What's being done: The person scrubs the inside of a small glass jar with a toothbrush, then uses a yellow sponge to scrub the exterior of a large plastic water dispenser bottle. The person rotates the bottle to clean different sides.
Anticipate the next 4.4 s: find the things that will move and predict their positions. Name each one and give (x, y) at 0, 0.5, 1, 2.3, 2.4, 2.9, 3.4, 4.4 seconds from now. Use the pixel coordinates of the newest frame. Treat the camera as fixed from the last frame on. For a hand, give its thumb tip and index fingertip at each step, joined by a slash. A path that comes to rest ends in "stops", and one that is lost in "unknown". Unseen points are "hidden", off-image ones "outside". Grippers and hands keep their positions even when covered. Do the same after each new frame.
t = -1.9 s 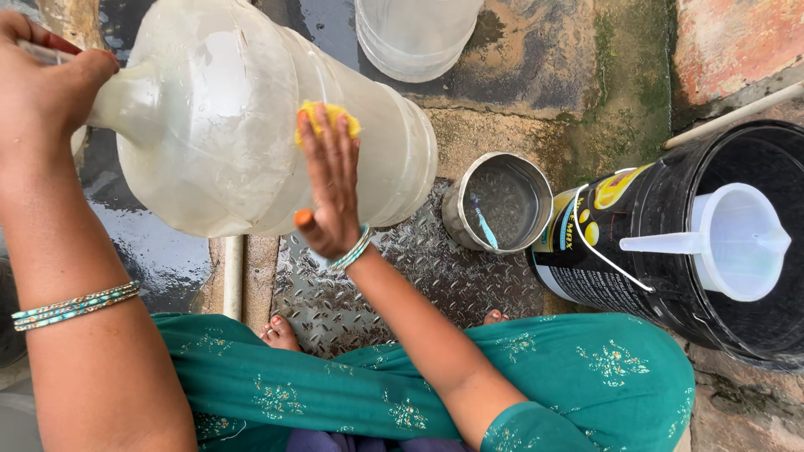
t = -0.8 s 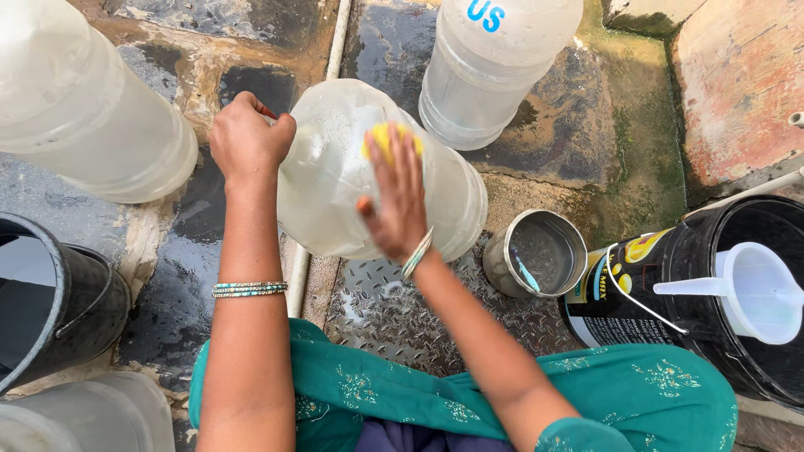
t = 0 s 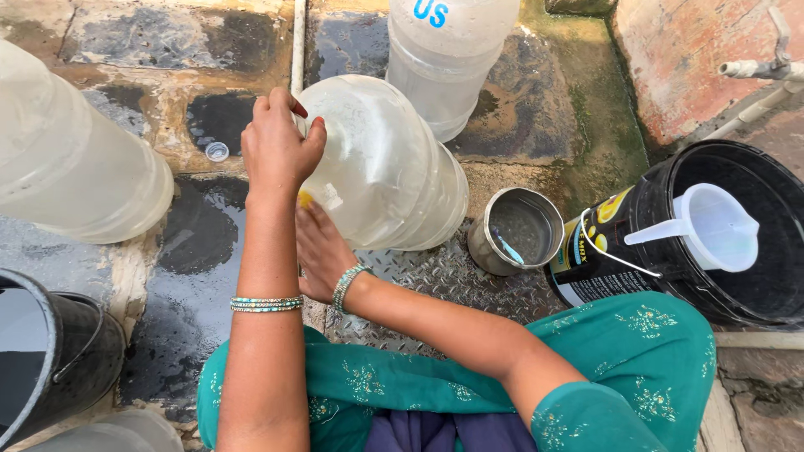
large clear plastic water bottle: (377, 166) (374, 148) (374, 147) (328, 178) (322, 187) (287, 187) (285, 157) (289, 160)
yellow sponge: (305, 200) (389, 162) (391, 172) hidden hidden (398, 195) (393, 166) hidden
left hand: (318, 123)/(295, 113) (314, 109)/(291, 103) (307, 109)/(284, 107) (195, 160)/(178, 162) (184, 166)/(161, 166) (369, 169)/(338, 141) (372, 163)/(365, 143) (375, 153)/(366, 140)
right hand: (283, 271)/(284, 208) (341, 230)/(377, 166) (334, 239)/(381, 175) (456, 173)/(446, 174) (452, 174)/(435, 178) (375, 204)/(410, 180) (395, 194)/(397, 166) (415, 219)/(381, 213)

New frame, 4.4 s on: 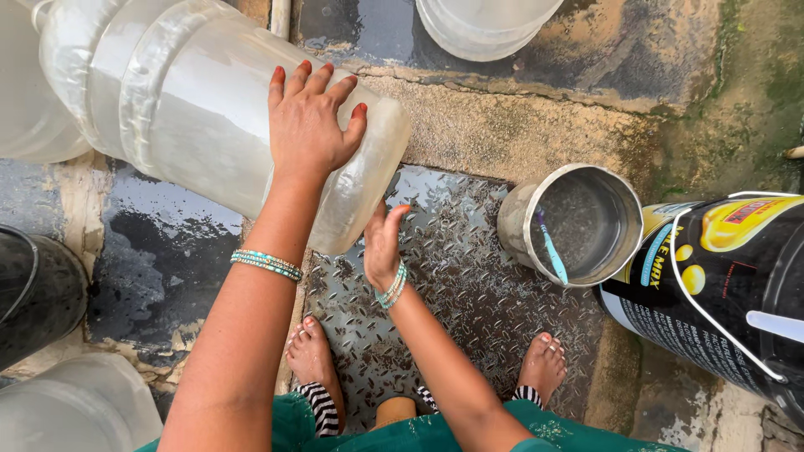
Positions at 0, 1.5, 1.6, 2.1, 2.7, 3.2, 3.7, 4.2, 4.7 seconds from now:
large clear plastic water bottle: (220, 113) (280, 166) (273, 158) (307, 167) (368, 176) (360, 192) (365, 179) (372, 177) (373, 188)
yellow sponge: hidden (440, 116) (429, 140) (404, 121) (328, 151) (367, 109) (466, 136) (537, 116) (531, 94)
left hand: (363, 106)/(353, 77) (396, 191)/(355, 116) (395, 178)/(354, 109) (340, 136)/(335, 119) (278, 186)/(268, 159) (273, 199)/(266, 168) (264, 176)/(258, 149) (272, 177)/(254, 147) (271, 180)/(226, 147)
right hand: (414, 211)/(373, 181) (431, 140)/(456, 90) (409, 185)/(443, 137) (375, 159)/(420, 105) (312, 197)/(338, 136) (335, 140)/(378, 84) (414, 183)/(478, 113) (482, 147)/(556, 103) (481, 110)/(542, 87)

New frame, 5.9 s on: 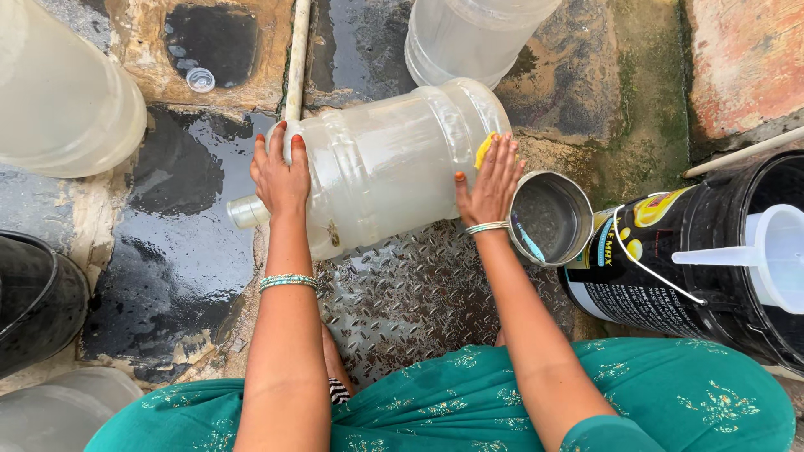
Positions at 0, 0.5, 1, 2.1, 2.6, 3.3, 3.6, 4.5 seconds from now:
large clear plastic water bottle: (383, 166) (389, 159) (385, 169) (390, 167) (385, 171) (383, 173) (384, 161) (384, 186)
yellow sponge: (486, 151) (480, 155) (511, 116) (394, 164) (440, 152) (498, 137) (519, 154) (457, 115)
left hand: (299, 141)/(283, 126) (289, 132)/(272, 119) (298, 164)/(257, 150) (293, 150)/(269, 142) (283, 152)/(266, 143) (282, 145)/(264, 139) (290, 187)/(251, 165) (290, 164)/(260, 155)
right hand: (456, 172)/(499, 137) (452, 173)/(494, 143) (481, 118)/(511, 120) (370, 208)/(395, 153) (293, 103)/(311, 110) (473, 159)/(510, 135) (491, 147)/(511, 161) (423, 125)/(462, 106)

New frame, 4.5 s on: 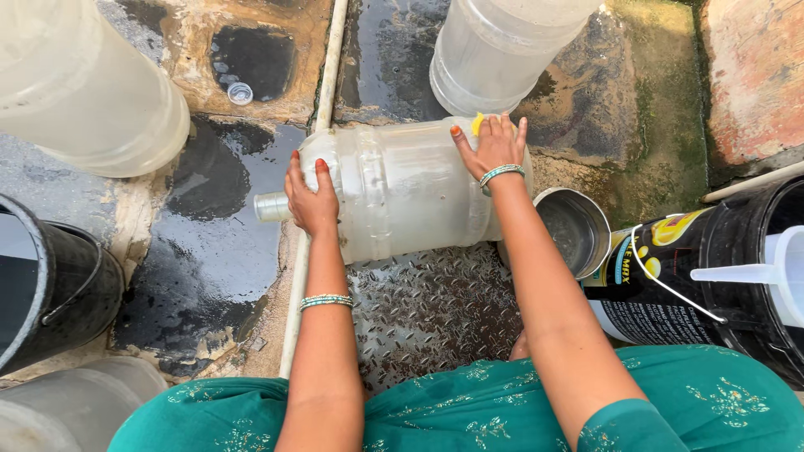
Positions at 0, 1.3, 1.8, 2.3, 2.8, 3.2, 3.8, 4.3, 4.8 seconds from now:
large clear plastic water bottle: (408, 188) (413, 181) (412, 161) (406, 178) (411, 179) (412, 177) (411, 173) (416, 158) (412, 186)
yellow sponge: (481, 124) (448, 194) (538, 145) (380, 150) (378, 164) (376, 176) (358, 187) (539, 162) (465, 137)
left hand: (324, 164)/(296, 155) (318, 148)/(301, 139) (358, 193)/(298, 184) (331, 165)/(304, 159) (336, 165)/(315, 157) (334, 159)/(315, 153) (331, 151)/(312, 147) (328, 189)/(303, 166) (319, 161)/(297, 156)
right hand: (449, 132)/(485, 116) (413, 229)/(442, 189) (511, 143)/(530, 152) (354, 188)/(374, 144) (377, 111)/(385, 120) (364, 229)/(370, 175) (337, 238)/(351, 194) (513, 160)/(531, 165) (421, 158)/(460, 127)

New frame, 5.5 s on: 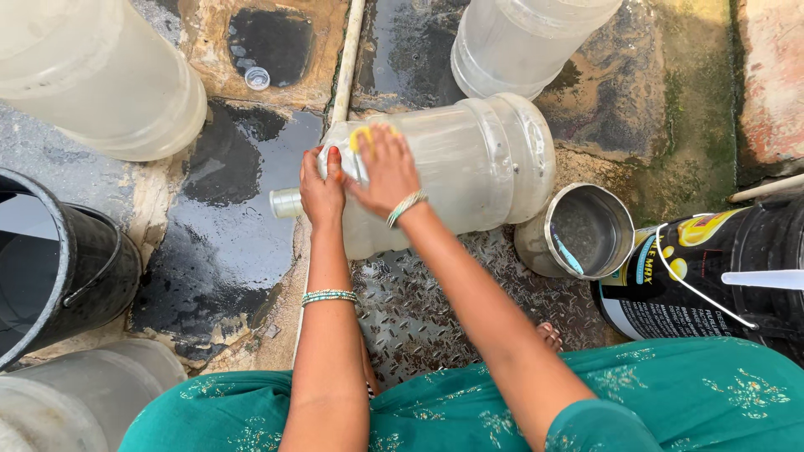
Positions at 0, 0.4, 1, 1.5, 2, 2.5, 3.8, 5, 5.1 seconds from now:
large clear plastic water bottle: (433, 173) (426, 170) (428, 166) (433, 166) (427, 170) (430, 183) (435, 176) (430, 192) (428, 191)
yellow sponge: (372, 137) (535, 146) (516, 119) (468, 178) (558, 150) (356, 151) (384, 180) (555, 150) (550, 139)
left hand: (333, 150)/(320, 150) (335, 143)/(321, 144) (333, 144)/(319, 146) (335, 143)/(321, 145) (337, 153)/(308, 136) (329, 154)/(314, 142) (330, 144)/(315, 135) (346, 167)/(310, 146) (345, 162)/(312, 144)
right hand: (339, 175)/(365, 130) (498, 160)/(543, 135) (481, 132)/(513, 105) (433, 209)/(468, 171) (525, 142)/(546, 162) (330, 179)/(342, 137) (357, 238)/(362, 184) (521, 143)/(555, 149) (519, 139)/(555, 139)

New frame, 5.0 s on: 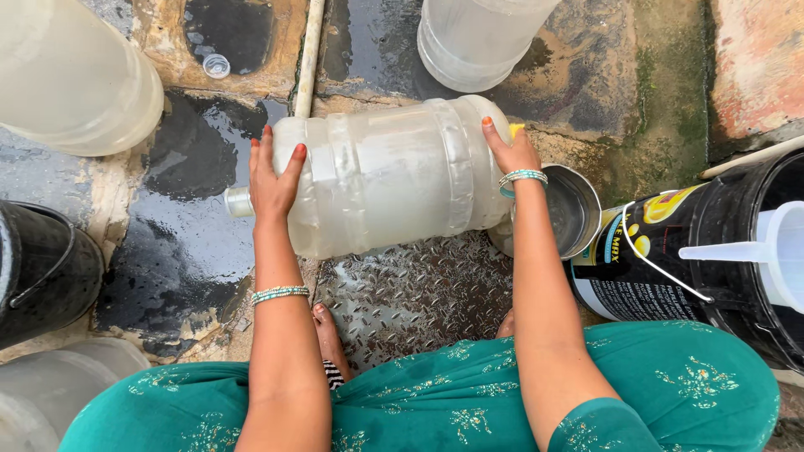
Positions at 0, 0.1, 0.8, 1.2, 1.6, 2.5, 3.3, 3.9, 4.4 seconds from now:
large clear plastic water bottle: (392, 176) (389, 174) (390, 174) (391, 173) (386, 152) (386, 167) (392, 163) (378, 156) (429, 129)
yellow sponge: (516, 129) (511, 119) (494, 126) (462, 161) (525, 140) (509, 139) (478, 231) (470, 245) (470, 245)
left hand: (302, 151)/(265, 130) (301, 146)/(267, 128) (302, 135)/(272, 122) (302, 137)/(271, 123) (272, 151)/(253, 132) (293, 127)/(267, 119) (305, 126)/(265, 117) (222, 110)/(232, 109) outside
right hand: (483, 123)/(520, 129) (480, 119)/(519, 119) (453, 144)/(494, 118) (416, 201)/(449, 162) (494, 133)/(514, 146) (470, 154)/(504, 127) (464, 235)/(480, 223) (531, 129)/(509, 141) (747, 124)/(653, 81)

